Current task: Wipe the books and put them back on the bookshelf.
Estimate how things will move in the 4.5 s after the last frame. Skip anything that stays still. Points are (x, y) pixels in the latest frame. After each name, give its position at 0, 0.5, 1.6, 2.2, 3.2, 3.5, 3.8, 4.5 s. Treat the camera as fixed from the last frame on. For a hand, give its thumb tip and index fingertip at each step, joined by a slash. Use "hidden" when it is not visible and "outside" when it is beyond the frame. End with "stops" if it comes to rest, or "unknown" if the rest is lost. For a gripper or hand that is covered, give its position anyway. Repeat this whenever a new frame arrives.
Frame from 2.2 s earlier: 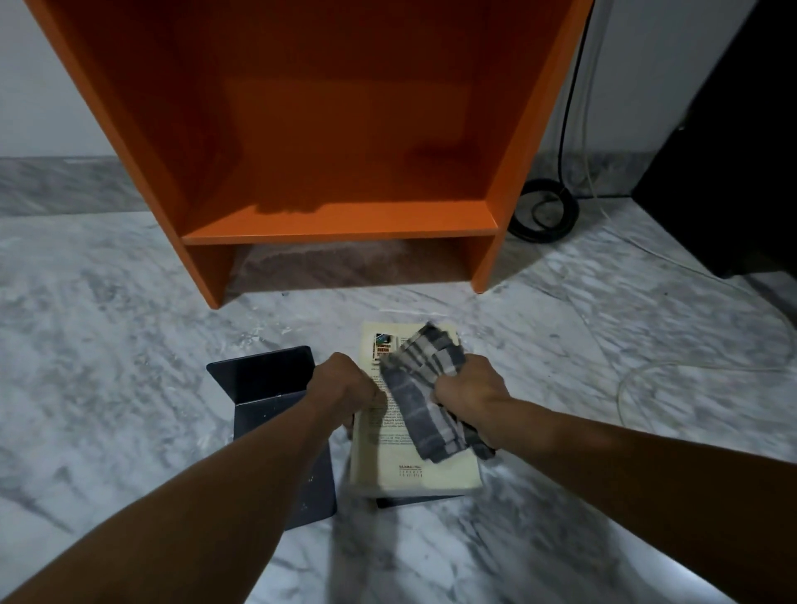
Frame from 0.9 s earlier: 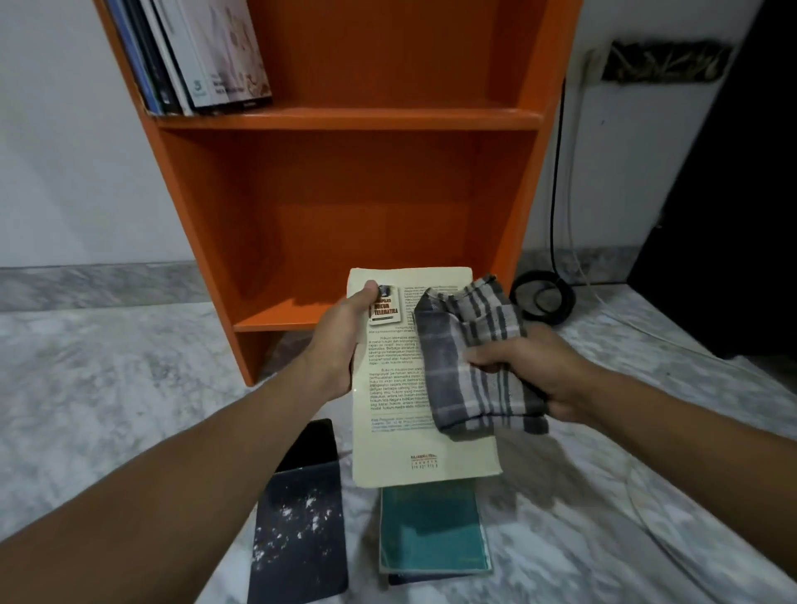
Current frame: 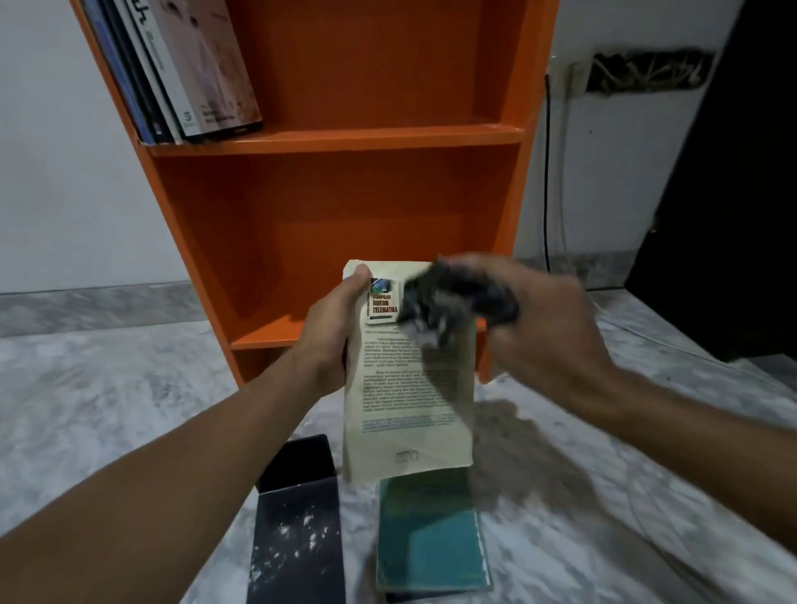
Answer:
gray plaid cloth: (451, 303) (434, 417) (495, 488) (528, 430) (486, 313) (487, 306) (460, 308) (488, 206)
cream book, Kompilasi Hukum Telematika: (410, 370) (396, 350) (378, 331) (370, 321) (394, 318) (413, 314) (445, 359) (455, 367)
left hand: (371, 271)/(398, 301) (357, 258)/(380, 280) (315, 238)/(343, 267) (290, 214)/(337, 249) (312, 218)/(363, 250) (341, 205)/(327, 230) (447, 192)/(428, 218) (418, 241)/(414, 270)
right hand: (475, 312)/(450, 269) (469, 409)/(439, 412) (508, 476)/(467, 458) (558, 413)/(507, 392) (413, 374)/(411, 341) (431, 352)/(443, 321) (456, 347)/(474, 324) (506, 237)/(499, 155)

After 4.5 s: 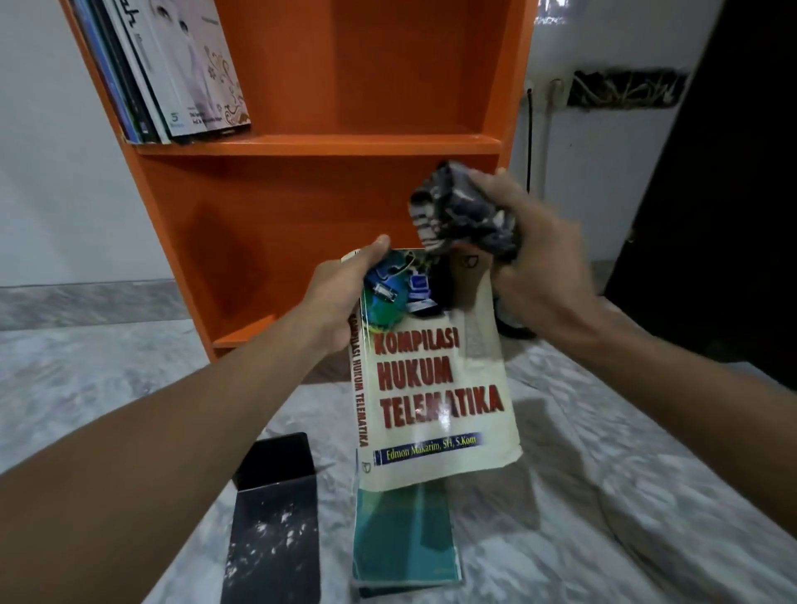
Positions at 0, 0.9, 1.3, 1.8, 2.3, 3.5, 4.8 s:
gray plaid cloth: (461, 214) (416, 567) (394, 331) (425, 539) (407, 492) stops
cream book, Kompilasi Hukum Telematika: (430, 367) (373, 348) (379, 341) (384, 323) (363, 348) (196, 7) (209, 20)
left hand: (397, 245)/(393, 273) (350, 232)/(347, 255) (358, 213)/(356, 239) (342, 204)/(343, 231) (326, 245)/(328, 272) (227, 128)/(225, 121) (221, 105)/(175, 83)
right hand: (477, 244)/(471, 167) (437, 530)/(382, 510) (431, 349)/(380, 300) (425, 541)/(408, 501) (432, 379)/(424, 387) (266, 41)/(277, 57) (251, 98)/(252, 76)

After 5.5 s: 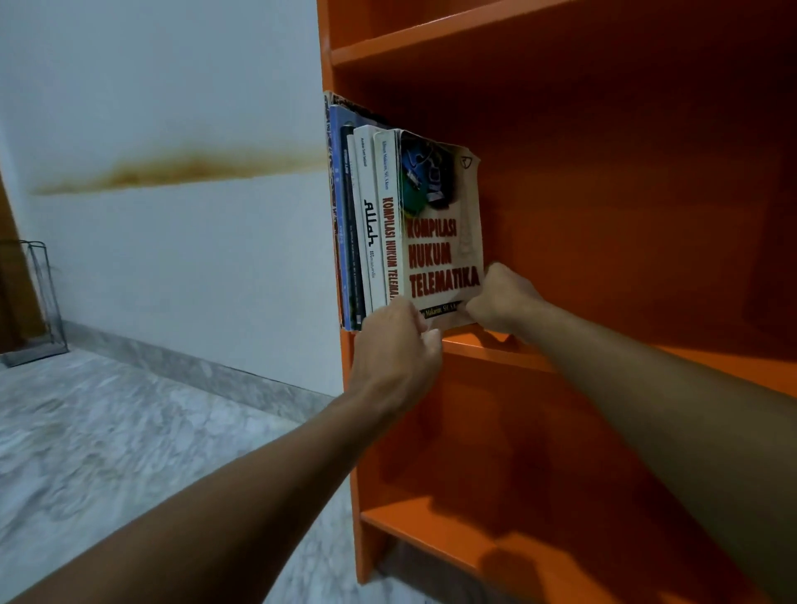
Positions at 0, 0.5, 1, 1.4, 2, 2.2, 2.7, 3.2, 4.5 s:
cream book, Kompilasi Hukum Telematika: (435, 234) (353, 410) stops
left hand: (437, 321)/(428, 321) (481, 445)/(467, 439) outside outside outside outside outside outside (499, 590)/outside
right hand: (460, 305)/(473, 283) (522, 369)/(542, 338) outside outside outside outside outside outside outside

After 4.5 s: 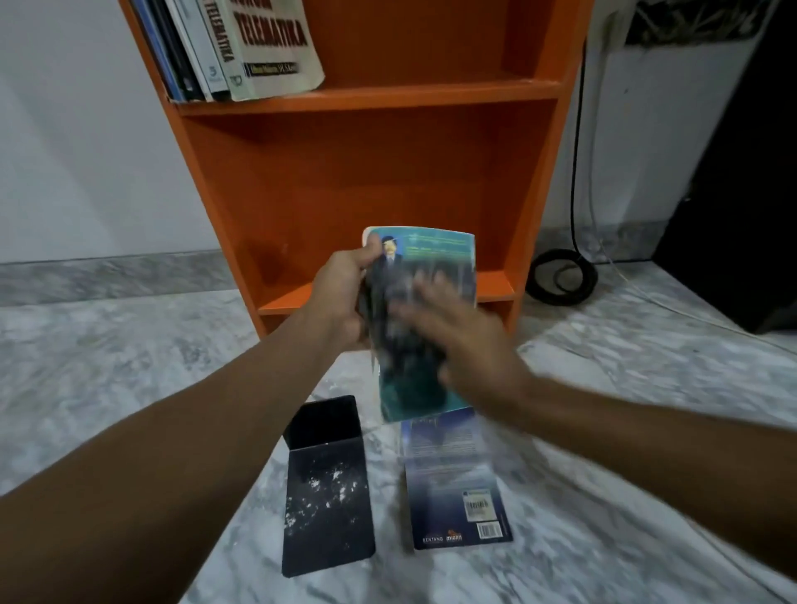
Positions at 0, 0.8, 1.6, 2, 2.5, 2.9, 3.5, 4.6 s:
gray plaid cloth: (408, 324) (486, 405) (457, 301) (451, 307) (444, 282) (439, 203) (463, 230) (469, 505)
teal book, Arbitrase Online: (421, 324) (336, 302) (394, 276) (463, 255) (464, 309) (439, 315) (443, 298) (405, 324)
left hand: (385, 248)/(411, 266) (245, 239)/(286, 256) (323, 221)/(364, 235) (423, 190)/(445, 223) (406, 179)/(456, 228) (400, 215)/(448, 240) (386, 189)/(431, 221) (350, 241)/(371, 268)
right hand: (440, 349)/(394, 301) (511, 393)/(469, 369) (403, 346)/(424, 295) (427, 345)/(445, 299) (488, 316)/(433, 248) (467, 225)/(441, 151) (503, 262)/(455, 205) (430, 292)/(421, 314)

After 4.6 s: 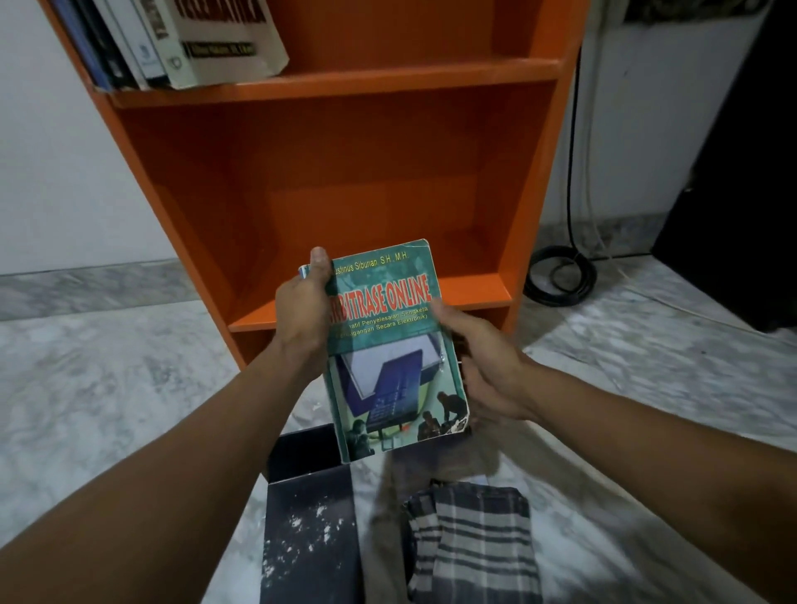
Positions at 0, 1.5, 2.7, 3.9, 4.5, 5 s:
gray plaid cloth: (471, 544) (471, 544) (471, 544) (471, 544) (469, 566) (467, 516)
teal book, Arbitrase Online: (389, 349) outside outside outside stops
left hand: (323, 251)/(349, 281) (229, 28)/(194, 14) (214, 50)/(179, 34) (411, 316)/(399, 310) (412, 440)/(388, 447) (402, 465)/(395, 458)
right hand: (417, 309)/(408, 330) outside (267, 42)/(264, 28) (456, 331)/(456, 319) (456, 563)/(460, 503) (467, 481)/(482, 475)

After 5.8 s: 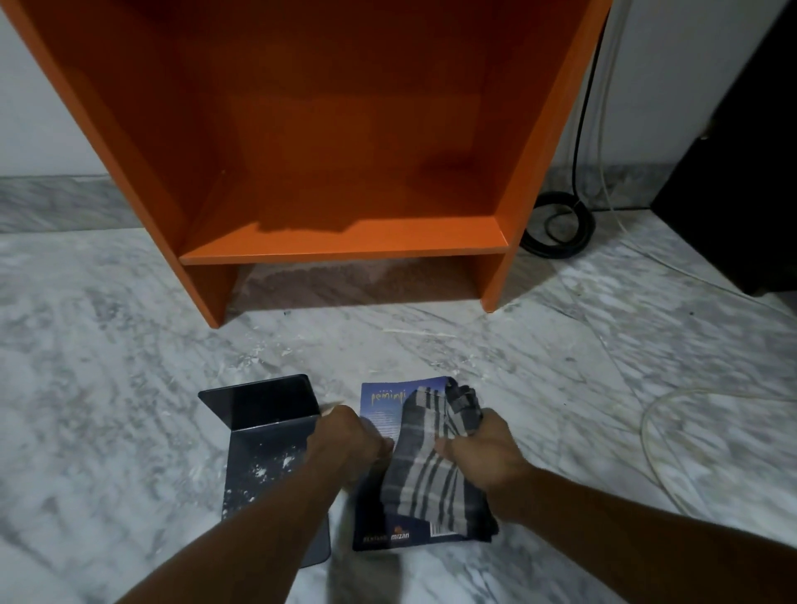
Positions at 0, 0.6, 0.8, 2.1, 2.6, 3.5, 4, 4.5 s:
gray plaid cloth: (436, 461) (531, 354) (589, 261) (486, 599) (478, 603) (620, 35) (654, 327) (577, 255)
dark blue paperback book: (396, 463) (447, 355) (404, 279) (408, 314) (409, 302) (413, 309) (397, 250) (481, 256)
left hand: (385, 430)/(361, 440) (404, 222)/(396, 229) (400, 145)/(414, 172) (344, 164)/(388, 198) (337, 149)/(384, 189) (333, 151)/(367, 201) (267, 137)/(327, 185) (384, 71)/(372, 166)
right hand: (425, 442)/(448, 425) (519, 322)/(506, 316) (533, 237)/(532, 233) (483, 530)/(426, 512) (477, 469)/(416, 473) (518, 186)/(495, 39) (609, 295)/(587, 269) (468, 303)/(471, 267)

